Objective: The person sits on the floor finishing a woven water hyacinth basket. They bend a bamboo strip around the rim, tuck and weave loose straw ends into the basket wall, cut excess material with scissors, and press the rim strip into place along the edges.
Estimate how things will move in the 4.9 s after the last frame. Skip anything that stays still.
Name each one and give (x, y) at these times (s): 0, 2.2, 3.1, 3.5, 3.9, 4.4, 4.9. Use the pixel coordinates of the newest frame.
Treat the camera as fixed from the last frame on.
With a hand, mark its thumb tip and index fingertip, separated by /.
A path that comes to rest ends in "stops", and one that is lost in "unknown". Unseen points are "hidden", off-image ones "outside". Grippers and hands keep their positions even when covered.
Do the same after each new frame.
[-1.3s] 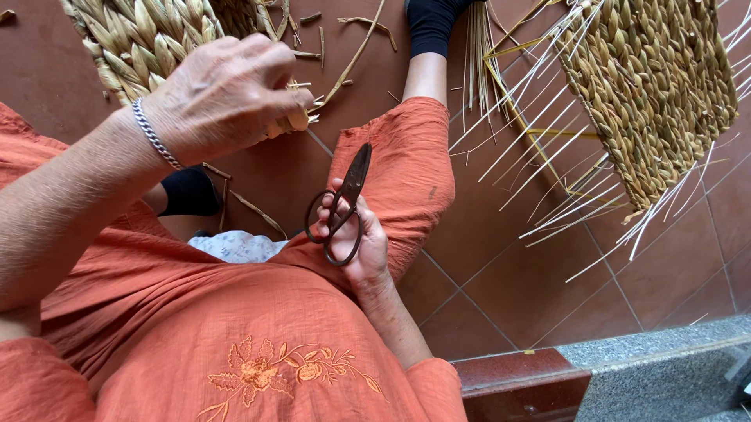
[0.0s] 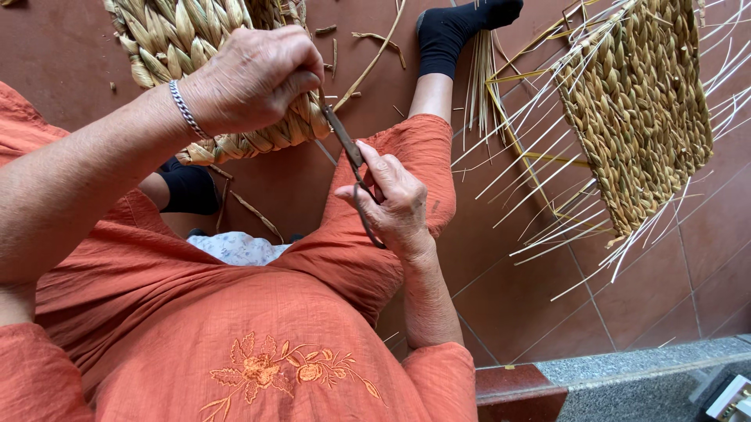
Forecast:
dark metal scissors: (354, 158) (304, 151) (499, 280) (440, 275) (455, 294) stops
woven water hyacinth basket: (217, 70) (194, 20) (312, 139) (316, 136) (314, 144) (306, 141) (305, 151)
left hand: (315, 83)/(309, 73) outside (229, 189)/(207, 195) (367, 201)/(390, 182) (354, 209)/(392, 186) (348, 225)/(376, 205) (355, 224)/(380, 200)
right hand: (335, 191)/(362, 139) (347, 162)/(353, 137) (463, 226)/(482, 220) (416, 247)/(443, 241) (432, 230)/(443, 221) (395, 216)/(399, 198) (395, 217)/(401, 198)

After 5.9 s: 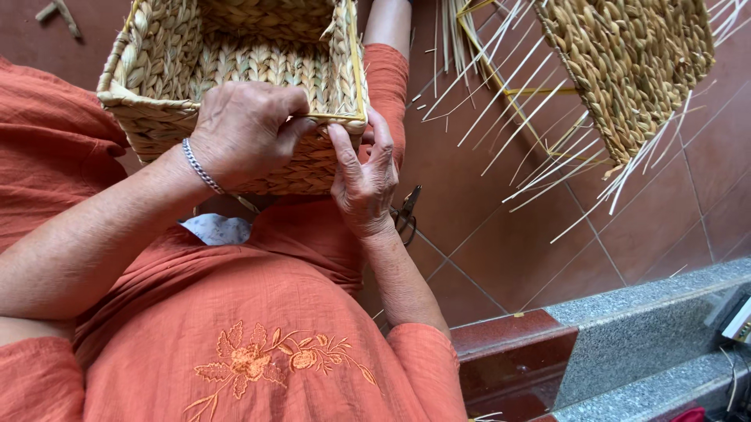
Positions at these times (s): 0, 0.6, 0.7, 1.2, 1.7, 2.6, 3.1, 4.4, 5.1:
woven water hyacinth basket: (235, 88) (164, 61) (133, 47) (95, 15) (194, 40) (182, 37) (182, 30) (189, 31) (177, 34)
left hand: (312, 123)/(292, 119) (152, 65)/(146, 71) (43, 43)/(52, 55) outside outside (154, 31)/(151, 27) (299, 22)/outside (196, 38)/(204, 6) (218, 59)/(226, 13)
right hand: (346, 149)/(333, 126) (285, 121)/(284, 91) (295, 49)/(298, 25) outside (326, 95)/(352, 81) (325, 67)/(330, 32) (333, 48)/(315, 6) (318, 49)/(298, 16) (280, 54)/(248, 19)

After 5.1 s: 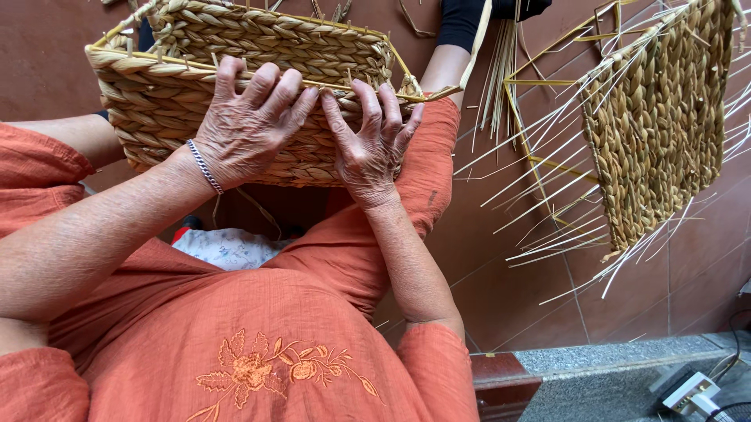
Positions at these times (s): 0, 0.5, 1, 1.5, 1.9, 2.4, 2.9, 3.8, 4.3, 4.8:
woven water hyacinth basket: (252, 94) (261, 94) (251, 86) (244, 75) (255, 81) (259, 85) (249, 89) (242, 81) (250, 89) (262, 100)
left hand: (285, 121)/(307, 85) (232, 113)/(255, 88) (214, 79)/(232, 48) (189, 90)/(202, 50) (188, 111)/(205, 60) (188, 110)/(198, 60) (148, 88)/(165, 50) (152, 82)/(145, 29) (144, 24)/(132, 16) (138, 21)/(145, 32)
right hand: (347, 125)/(328, 93) (344, 125)/(330, 91) (298, 120)/(281, 89) (257, 97)/(244, 58) (283, 112)/(246, 73) (289, 112)/(250, 76) (285, 104)/(257, 70) (225, 92)/(184, 51) (269, 151)/(253, 135) (419, 158)/(435, 143)

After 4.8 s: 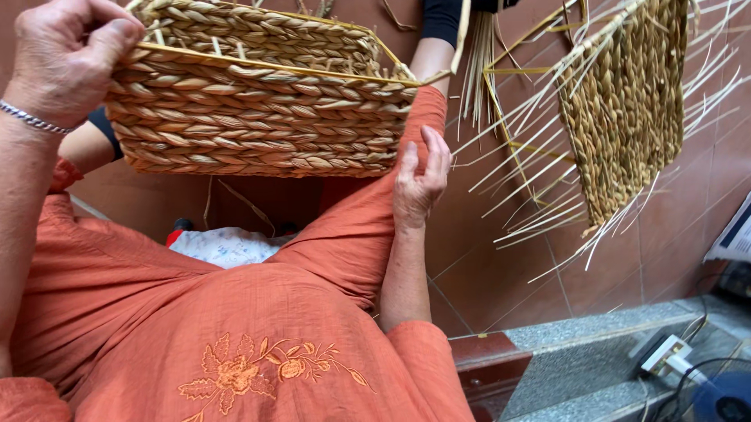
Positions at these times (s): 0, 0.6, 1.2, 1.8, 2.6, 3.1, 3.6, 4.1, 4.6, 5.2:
woven water hyacinth basket: (261, 91) (268, 113) (273, 119) (309, 110) (302, 118) (307, 114) (310, 112) (304, 113) stops
long water hyacinth strand: (462, 33) (462, 33) (462, 33) (451, 69) (392, 55) (445, 56) (448, 64) (471, 73) (477, 69) (478, 60)
left hand: (137, 16)/(143, 28) (199, 94)/(196, 49) (368, 133)/(364, 131) (404, 125)/(433, 100) unknown
right hand: (410, 142)/(425, 127) (377, 160)/(388, 140) (378, 165)/(396, 137) (438, 115)/(430, 104) (407, 123)/(430, 100) (408, 121)/(437, 103) (408, 121)/(423, 124) (408, 118)/(421, 118) (411, 117)/(427, 114) (426, 134)/(435, 134)

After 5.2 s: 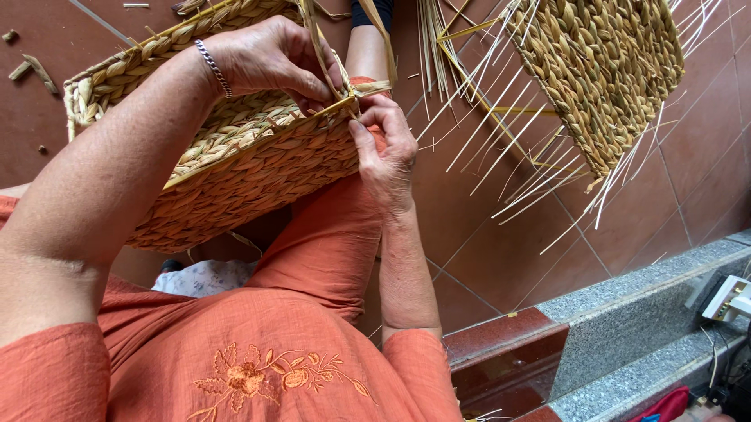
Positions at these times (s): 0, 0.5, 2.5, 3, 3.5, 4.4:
long water hyacinth strand: (381, 33) (359, 147) (300, 45) (298, 39) (267, 47) (269, 67)
left hand: (329, 93)/(343, 87) (336, 75)/(332, 69) outside unknown
right hand: (353, 122)/(362, 120) (389, 204)/(394, 204) (349, 89)/(348, 77) (326, 108)/(348, 75) (330, 109)/(347, 76) (331, 108)/(345, 110)

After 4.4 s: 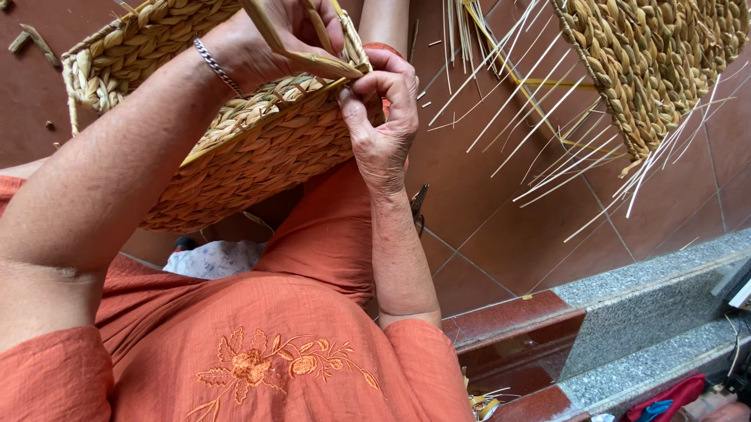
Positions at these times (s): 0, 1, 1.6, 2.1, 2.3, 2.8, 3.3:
woven water hyacinth basket: (223, 111) (229, 116) (229, 113) (231, 113) (235, 109) (231, 110) (239, 118)
long water hyacinth strand: (279, 47) (280, 53) (292, 66) (289, 80) (304, 77) (408, 146) (378, 145)
left hand: (346, 68)/(336, 49) (351, 65)/(351, 54) (350, 85)/(356, 34) (353, 83)/(345, 21) (347, 72)/(329, 13) (330, 65)/(335, 23) (352, 65)/(351, 59)
right hand: (343, 91)/(358, 94) (340, 90)/(356, 80) (346, 90)/(358, 80) (355, 97)/(362, 100) (389, 134)/(397, 140) (480, 231)/(482, 243) (399, 186)/(411, 160)

